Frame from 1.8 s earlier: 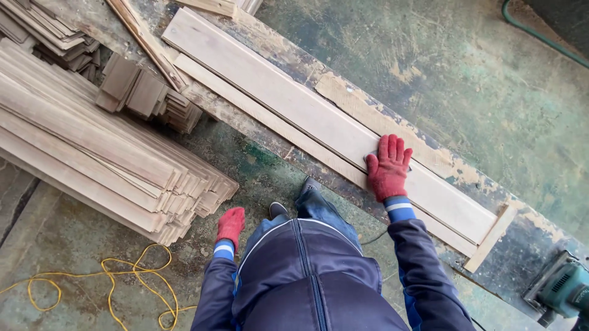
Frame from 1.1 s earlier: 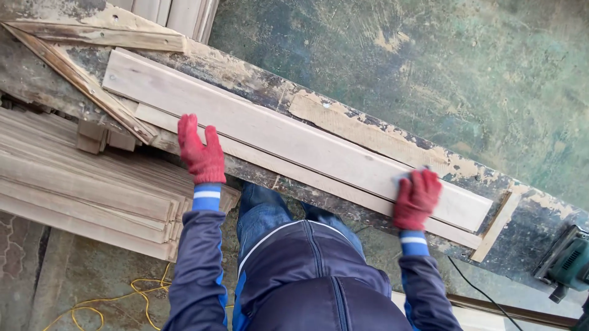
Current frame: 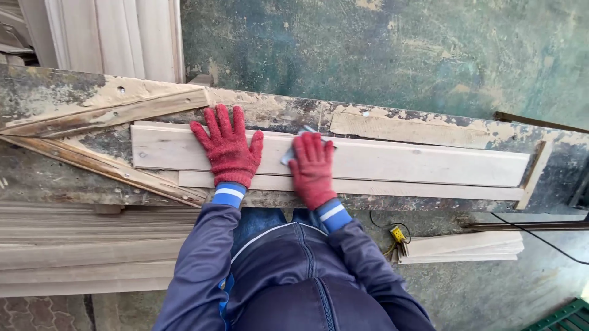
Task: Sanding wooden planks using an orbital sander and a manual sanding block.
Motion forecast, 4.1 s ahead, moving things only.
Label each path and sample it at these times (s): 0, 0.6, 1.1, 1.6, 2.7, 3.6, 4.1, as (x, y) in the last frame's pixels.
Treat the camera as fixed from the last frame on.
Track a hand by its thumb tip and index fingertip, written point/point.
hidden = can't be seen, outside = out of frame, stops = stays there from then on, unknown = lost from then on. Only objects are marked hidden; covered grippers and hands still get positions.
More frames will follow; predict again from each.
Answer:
blue-grey sanding block: (307, 148) (312, 152) (312, 150) (305, 147) (301, 152) (352, 161) (391, 150)
right hand: (295, 161)/(302, 138) (300, 167)/(305, 142) (298, 164)/(302, 141) (289, 161)/(292, 139) (288, 168)/(287, 146) (329, 172)/(329, 154) (364, 160)/(378, 139)

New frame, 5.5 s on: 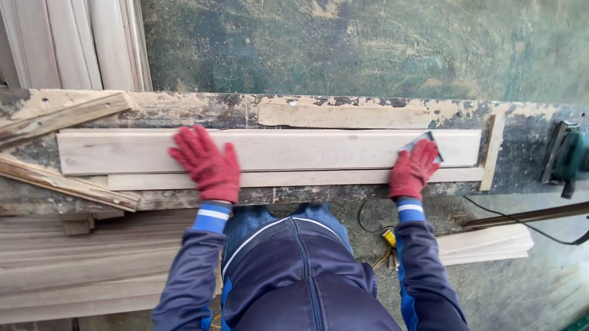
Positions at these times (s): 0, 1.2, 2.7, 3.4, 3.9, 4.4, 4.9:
blue-grey sanding block: (421, 150) (453, 148) (414, 150) (403, 154) (466, 142) (439, 143) (456, 148)
left hand: (233, 144)/(198, 124) (322, 165)/(277, 132) (320, 162)/(273, 131) (317, 160)/(271, 130) (316, 161)/(268, 131) stops
right hand: (397, 150)/(417, 136) (427, 157)/(439, 137) (392, 163)/(397, 142) (391, 162)/(393, 142) (446, 147)/(453, 133) (418, 148)/(430, 129) (425, 153)/(451, 137)

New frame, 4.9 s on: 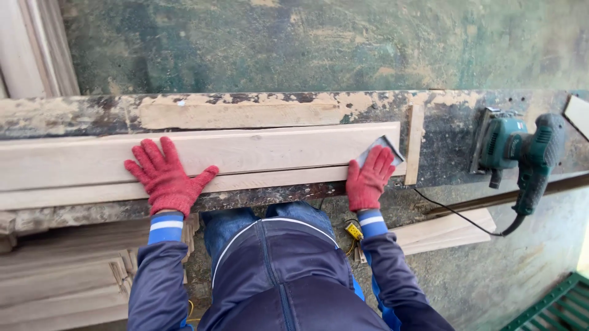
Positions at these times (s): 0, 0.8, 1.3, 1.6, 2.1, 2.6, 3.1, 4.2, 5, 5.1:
blue-grey sanding block: (380, 154) (228, 160) (64, 162) outside (81, 155) outside (109, 152) (181, 143) (125, 158) (199, 154)
left hand: (219, 169)/(166, 139) (154, 162)/(137, 139) (234, 225)/(233, 222) (303, 161)/(305, 148) (259, 144)/(257, 135) (284, 145)/(278, 132) (241, 142)/(232, 134) (297, 151)/(282, 126) (257, 181)/(261, 173) (212, 178)/(214, 177)
right hand: (350, 159)/(376, 142) (230, 178)/(217, 165) (91, 185)/(54, 176) outside (95, 181)/(84, 165) outside (134, 170)/(100, 164) (200, 161)/(170, 155) (149, 180)/(126, 168) (212, 176)/(194, 161)

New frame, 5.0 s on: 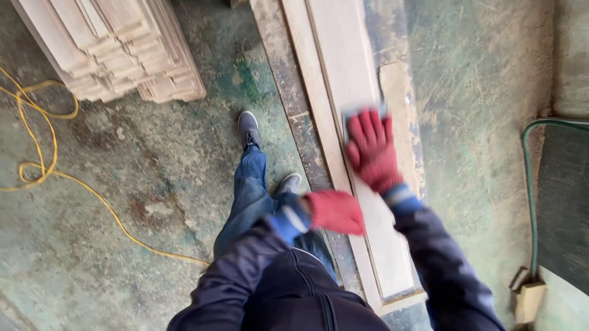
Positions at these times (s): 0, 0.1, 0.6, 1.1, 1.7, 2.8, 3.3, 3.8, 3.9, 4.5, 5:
blue-grey sanding block: (365, 123) (374, 176) (341, 35) (337, 93) (328, 49) outside outside (334, 68) (341, 108) outside outside
left hand: (357, 225)/(355, 221) (328, 177)/(323, 176) (286, 46)/(291, 29) outside outside outside outside outside outside outside outside
right hand: (347, 144)/(348, 120) (356, 190)/(358, 169) (319, 58)/(327, 29) (311, 108)/(323, 81) (303, 60)/(314, 35) outside outside (308, 77)/(323, 60) (315, 115)/(334, 98) outside outside

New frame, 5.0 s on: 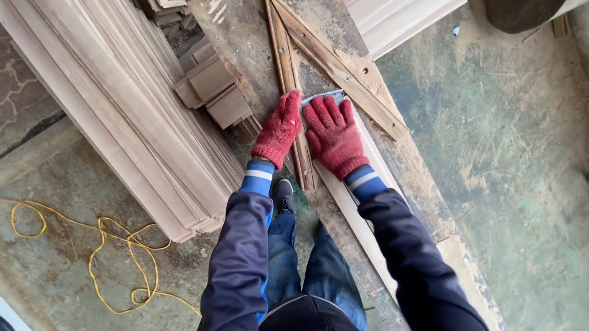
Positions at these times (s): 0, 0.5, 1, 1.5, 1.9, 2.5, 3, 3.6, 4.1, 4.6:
blue-grey sanding block: (323, 108) (328, 107) (402, 239) (394, 226) (379, 210) (419, 266) (404, 233) (402, 250) (428, 323) (422, 290)
left hand: (293, 112)/(297, 92) (304, 92)/(298, 88) (315, 144)/(324, 120) (338, 147)/(319, 104) (342, 162)/(320, 107) (338, 151)/(324, 108) (380, 169)/(365, 138) (399, 196)/(387, 168) (397, 196)/(387, 169) (401, 194)/(391, 168)
right hand: (307, 132)/(305, 110) (311, 131)/(310, 110) (379, 250)/(385, 228) (376, 243)/(381, 220) (363, 225)/(368, 202) (399, 271)/(406, 253) (386, 251)/(394, 229) (382, 265)/(392, 245) (408, 325)/(417, 311) (402, 301)/(414, 282)

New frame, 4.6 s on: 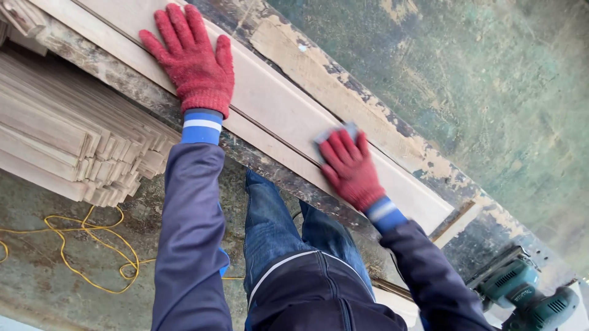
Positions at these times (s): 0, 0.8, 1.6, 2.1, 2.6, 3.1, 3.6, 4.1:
blue-grey sanding block: (338, 143) (350, 145) (379, 169) (342, 150) (380, 175) (419, 216) (367, 177) (201, 87)
left hand: (228, 34)/(187, 4) (285, 74)/(262, 46) (284, 74)/(260, 45) (288, 74)/(264, 44) (327, 105)/(317, 74) (326, 108)/(311, 77) (165, 104)/(139, 87) outside
right hand: (323, 167)/(323, 140) (329, 160)/(332, 135) (357, 185)/(358, 162) (325, 172)/(330, 146) (355, 184)/(366, 165) (397, 213)/(412, 199) (343, 193)/(350, 169) (181, 117)/(177, 84)

